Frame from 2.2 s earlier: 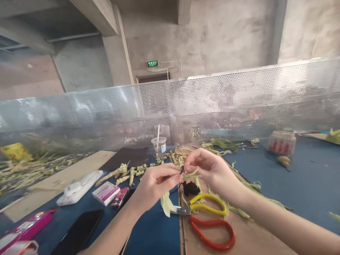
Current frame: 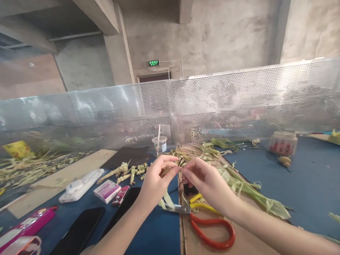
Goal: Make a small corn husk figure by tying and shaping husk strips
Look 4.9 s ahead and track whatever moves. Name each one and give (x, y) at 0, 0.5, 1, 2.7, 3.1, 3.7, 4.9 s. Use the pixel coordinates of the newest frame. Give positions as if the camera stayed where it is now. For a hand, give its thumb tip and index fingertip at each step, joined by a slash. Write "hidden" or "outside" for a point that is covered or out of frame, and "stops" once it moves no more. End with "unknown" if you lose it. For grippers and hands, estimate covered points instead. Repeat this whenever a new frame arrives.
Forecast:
bundle of pale green corn husk strips: (166, 196) (162, 162) (171, 196) (184, 216) stops
short black string: (181, 164) (180, 144) (194, 216) (200, 247) (202, 249) (203, 251) (201, 242)
left hand: (179, 168)/(177, 162) (179, 146)/(180, 141) (191, 220)/(195, 205) (195, 244)/(194, 233) (196, 249)/(198, 244) (195, 250)/(198, 238) (196, 248)/(201, 247)
right hand: (183, 172)/(185, 177) (179, 151)/(182, 156) (189, 229)/(195, 230) (205, 252)/outside outside outside (214, 243)/(206, 248)

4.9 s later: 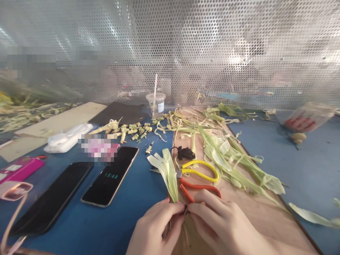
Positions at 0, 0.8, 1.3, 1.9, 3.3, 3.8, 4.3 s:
right hand: (200, 214)/(190, 214) (199, 220)/(190, 222) (194, 213)/(189, 217) (197, 214)/(189, 218) (194, 217)/(189, 220) (193, 219)/(188, 225) (191, 218)/(190, 225)

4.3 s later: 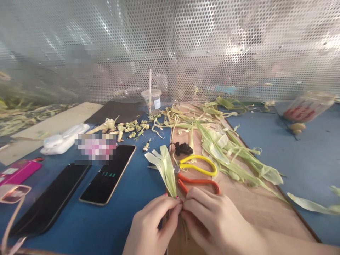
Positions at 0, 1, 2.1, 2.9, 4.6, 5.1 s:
right hand: (189, 212)/(187, 218) (193, 210)/(191, 213) (192, 209)/(187, 216) (188, 207)/(190, 213) (185, 201)/(188, 210) (190, 201)/(196, 211)

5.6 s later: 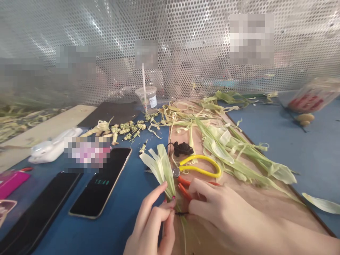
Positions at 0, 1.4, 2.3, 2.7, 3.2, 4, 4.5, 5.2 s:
bundle of pale green corn husk strips: (168, 181) (166, 182) (167, 187) (167, 186) (168, 186) (168, 191) stops
short black string: (181, 213) (178, 213) (177, 221) (177, 217) (178, 217) (180, 223) (178, 228) (176, 221)
right hand: (197, 211)/(199, 221) (197, 218)/(202, 231) (185, 220)/(184, 225) (190, 218)/(193, 232) (191, 220)/(197, 234) (201, 229)/(188, 239) (195, 225)/(180, 236) (188, 219)/(180, 227)

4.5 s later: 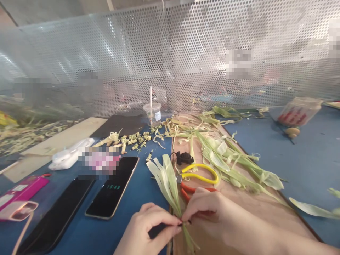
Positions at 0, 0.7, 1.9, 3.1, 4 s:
short black string: (182, 224) (180, 218) (182, 209) (182, 216) (180, 213)
left hand: (176, 225)/(181, 227) (174, 214)/(172, 211) (179, 215)/(183, 216) (178, 210)/(179, 220) (174, 216)/(177, 210)
right hand: (196, 221)/(183, 229) (190, 216)/(183, 222) (192, 216)/(180, 209) (187, 217)/(190, 224) (189, 218)/(189, 219)

